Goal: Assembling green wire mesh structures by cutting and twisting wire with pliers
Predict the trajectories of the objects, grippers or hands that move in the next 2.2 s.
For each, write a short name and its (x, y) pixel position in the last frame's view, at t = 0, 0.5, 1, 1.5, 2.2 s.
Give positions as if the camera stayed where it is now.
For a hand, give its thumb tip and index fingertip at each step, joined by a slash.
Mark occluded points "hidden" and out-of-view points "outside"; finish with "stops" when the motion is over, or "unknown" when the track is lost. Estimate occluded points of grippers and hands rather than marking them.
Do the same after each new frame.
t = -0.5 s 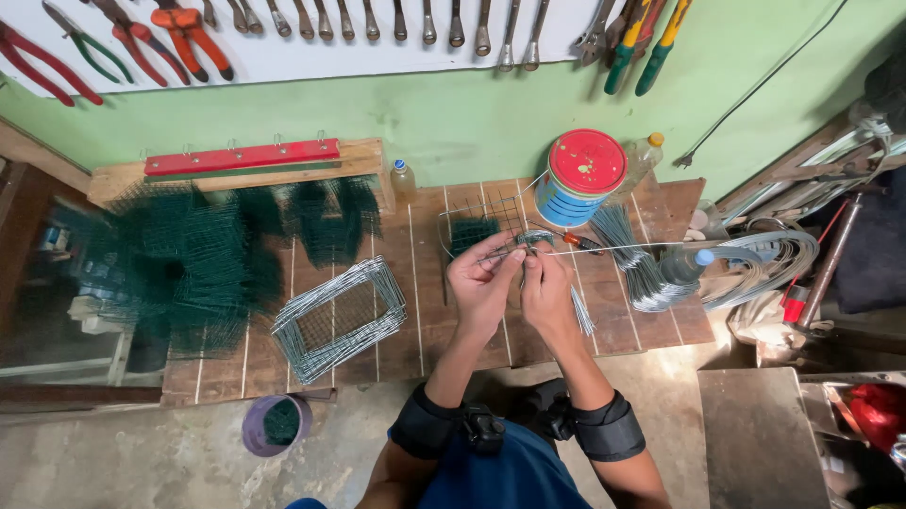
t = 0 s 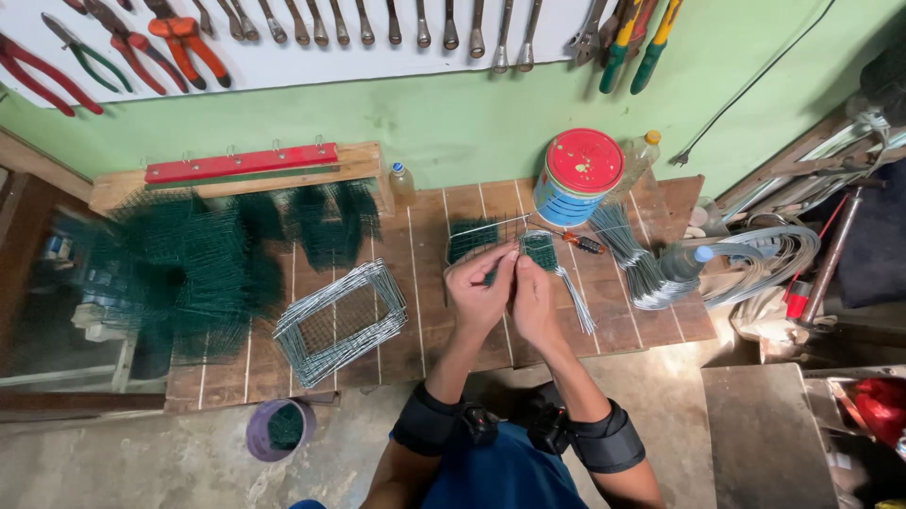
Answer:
red and black handled pliers: (578, 240) (564, 257) (572, 248) (572, 250) (564, 249)
left hand: (511, 256)/(510, 240) (511, 266)/(506, 233) (517, 273)/(515, 240) (520, 276)/(519, 243) (520, 266)/(515, 237)
right hand: (525, 259)/(509, 281) (536, 270)/(543, 249) (537, 283)/(553, 261) (534, 283)/(556, 262) (526, 267)/(545, 262)

